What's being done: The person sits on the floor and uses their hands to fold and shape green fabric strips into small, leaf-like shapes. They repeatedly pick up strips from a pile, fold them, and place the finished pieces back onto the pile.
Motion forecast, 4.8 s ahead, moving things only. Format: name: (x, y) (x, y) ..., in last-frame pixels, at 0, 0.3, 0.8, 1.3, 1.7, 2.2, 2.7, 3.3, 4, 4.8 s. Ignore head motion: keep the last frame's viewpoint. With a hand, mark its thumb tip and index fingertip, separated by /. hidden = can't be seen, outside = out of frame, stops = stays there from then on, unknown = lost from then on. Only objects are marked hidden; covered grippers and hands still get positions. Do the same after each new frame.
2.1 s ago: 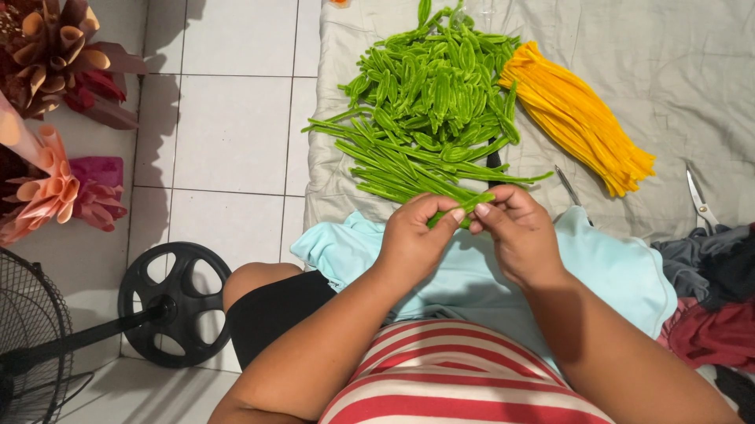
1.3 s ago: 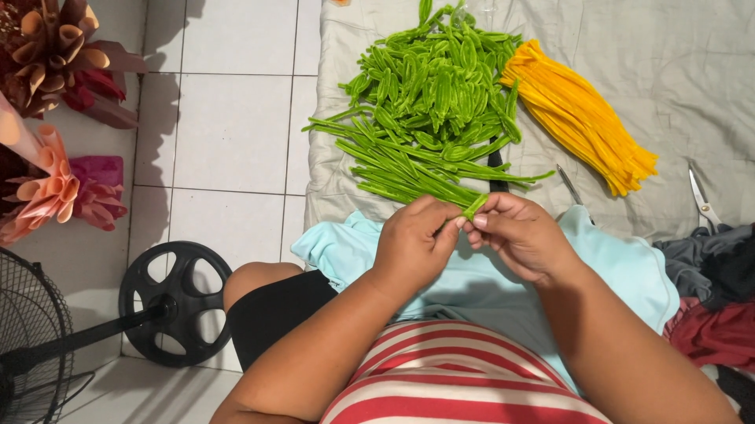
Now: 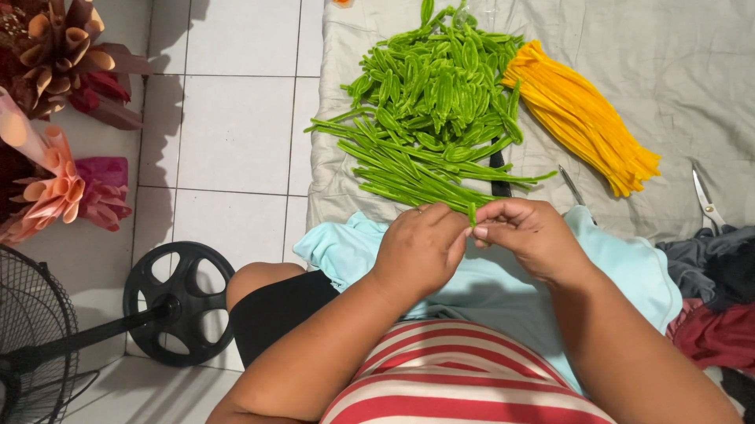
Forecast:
green pipe cleaner: (472, 217) (468, 236) (455, 244) (467, 229) (474, 221) (475, 208) (472, 219) (479, 222) (480, 226) (487, 236)
left hand: (466, 230)/(462, 229) (463, 231)/(466, 233) (463, 236)/(467, 236) (464, 233)/(467, 229) (469, 230)/(472, 228) (462, 216)/(468, 226) (466, 220)/(472, 230) (474, 231)/(471, 234) (471, 232)/(478, 231) (471, 232)/(478, 231)
right hand: (474, 235)/(473, 221) (478, 229)/(470, 229) (481, 235)/(471, 240) (479, 240)/(483, 183) (482, 231)/(491, 182) (494, 209)/(502, 197) (496, 221)/(496, 213) (485, 226)/(496, 203) (480, 236)/(477, 222) (495, 243)/(493, 229)

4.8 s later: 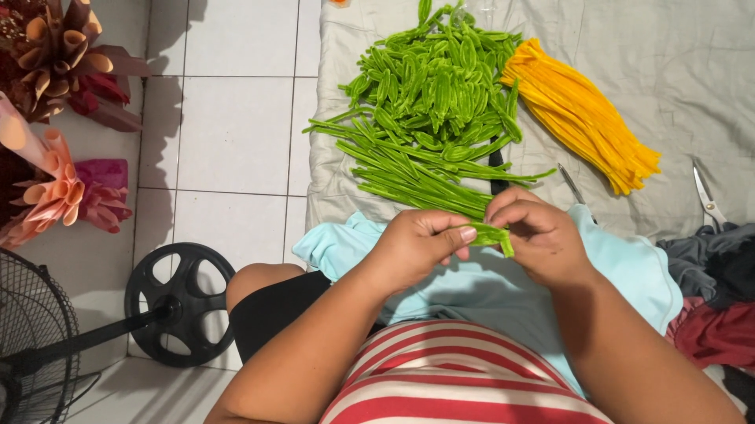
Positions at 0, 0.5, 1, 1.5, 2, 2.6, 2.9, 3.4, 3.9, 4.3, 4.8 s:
green pipe cleaner: (486, 236) (459, 232) (456, 233) (452, 238) (445, 214) (432, 220) (450, 210) (433, 218) (442, 232) (421, 212) (427, 222)
left hand: (471, 232)/(477, 230) (444, 231)/(442, 244) (447, 232)/(444, 243) (440, 241)/(441, 249) (415, 203)/(439, 198) (439, 227)/(438, 241) (335, 169)/(356, 159) (458, 218)/(449, 214) (470, 231)/(468, 224) (438, 217)/(432, 218) (449, 232)/(439, 235)
right hand: (495, 242)/(492, 228) (475, 232)/(483, 227) (474, 246)/(470, 235) (468, 243)/(476, 243) (466, 224)/(468, 233) (453, 238)/(462, 250) (472, 224)/(475, 231) (461, 231)/(466, 214) (479, 231)/(476, 233) (455, 239)/(455, 227) (457, 245)/(459, 228)

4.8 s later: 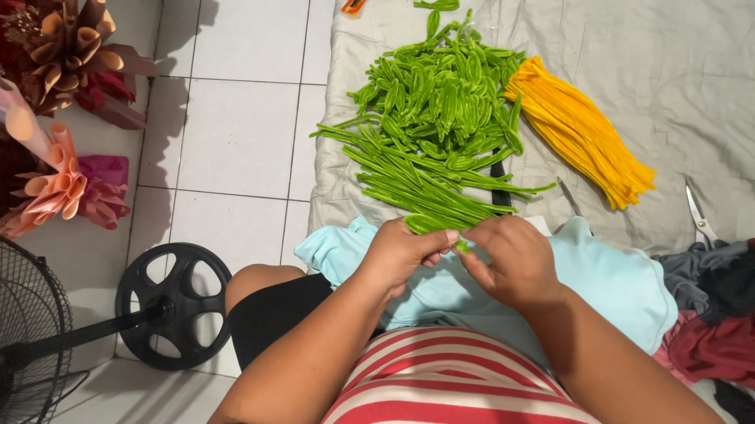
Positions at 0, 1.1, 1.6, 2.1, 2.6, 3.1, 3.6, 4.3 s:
green pipe cleaner: (433, 227) (438, 228) (459, 122) hidden hidden hidden hidden hidden
green pipe cleaner: (500, 186) (500, 186) (488, 184) (481, 182) (482, 185) (437, 300) (396, 280) (420, 311)
left hand: (453, 239)/(443, 241) (436, 214)/(436, 222) (414, 255)/(416, 253) (421, 285)/(423, 280) (415, 313)/(421, 304) (411, 317)/(408, 307) (428, 300)/(430, 301) (446, 339)/(443, 319)
right hand: (463, 251)/(464, 234) (452, 248)/(457, 254) (466, 151)/(472, 156) (497, 189)/(499, 186) (518, 195)/(519, 182) (464, 303)/(457, 302) (435, 293)/(434, 287) (426, 328)/(436, 323)

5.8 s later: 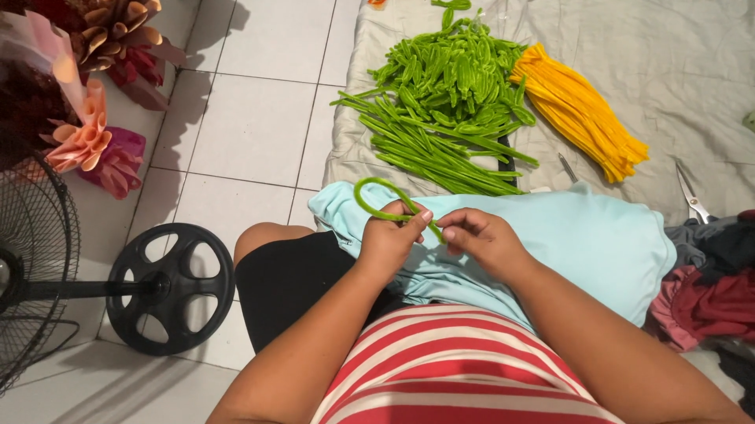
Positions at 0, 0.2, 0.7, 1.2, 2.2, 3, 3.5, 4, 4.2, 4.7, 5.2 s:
green pipe cleaner: (361, 185) (363, 188) (365, 192) (359, 194) (364, 227) (412, 213) (417, 214) (416, 213) (414, 213) (432, 207) (465, 205)
left hand: (426, 213)/(427, 214) (432, 214)/(431, 215) (435, 225)/(428, 214) (437, 223)/(431, 219) (452, 233)/(448, 219) (395, 198)/(406, 201) (386, 200)/(390, 195) (372, 189)/(384, 192) (369, 189)/(382, 194) (388, 204)/(386, 214) (427, 217)/(430, 222)
right hand: (446, 233)/(440, 224) (447, 235)/(445, 225) (441, 235)/(440, 227) (441, 237)/(439, 231) (455, 230)/(453, 241) (463, 229)/(463, 243) (470, 228)/(473, 240) (468, 230)/(471, 243) (467, 231)/(470, 245) (483, 207)/(477, 206) (465, 207)/(461, 195)

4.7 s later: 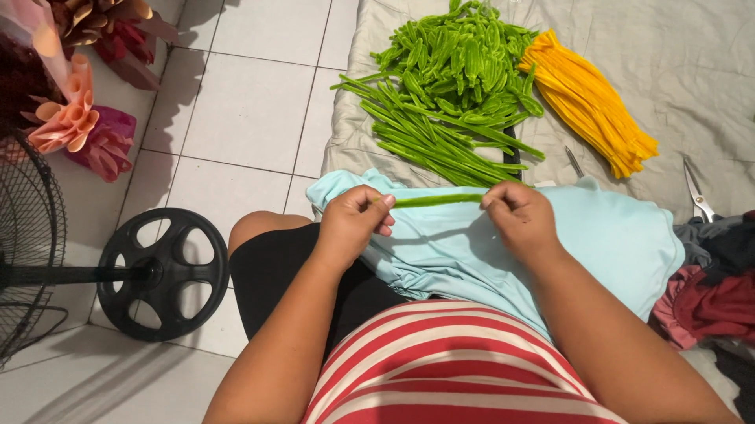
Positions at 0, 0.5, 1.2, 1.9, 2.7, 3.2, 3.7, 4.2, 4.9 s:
green pipe cleaner: (436, 200) (470, 199) (478, 200) (481, 202) (469, 223) (454, 235) (452, 234) (454, 249) (450, 239)
left hand: (391, 196)/(389, 207) (430, 210)/(434, 216) (426, 203)/(430, 205) (455, 227)/(457, 226) (446, 235)/(447, 234) (441, 240)/(449, 243) (451, 235)/(449, 234) (447, 241)/(448, 242) (448, 240)/(452, 241)
right hand: (489, 201)/(482, 200) (470, 201)/(466, 189) (471, 198)/(469, 200) (459, 214)/(455, 212) (458, 218)/(464, 226) (457, 236)/(454, 231) (452, 242)/(457, 229) (455, 243)/(456, 244) (459, 239)/(456, 236)

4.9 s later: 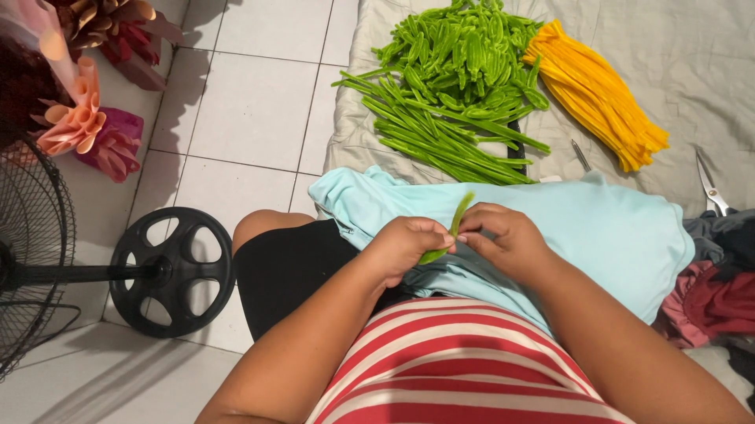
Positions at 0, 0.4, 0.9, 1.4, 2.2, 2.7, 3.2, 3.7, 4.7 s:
green pipe cleaner: (451, 237) (447, 228) (444, 200) (452, 196) (451, 206) (448, 220) (443, 212) (445, 214) (449, 217)
left hand: (448, 237)/(452, 239) (450, 236)/(446, 233) (448, 198)/(448, 201) (409, 162)/(396, 150) (438, 203)/(438, 200) (449, 206)/(446, 204) (435, 207)/(435, 208) (430, 214)/(433, 216) (439, 218)/(443, 222)
right hand: (459, 237)/(456, 233) (456, 225)/(452, 219) (443, 218)/(443, 220) (452, 217)/(443, 225) (456, 219)/(446, 225) (442, 219)/(438, 233) (449, 219)/(449, 237) (452, 223)/(450, 202) (457, 223)/(459, 211)

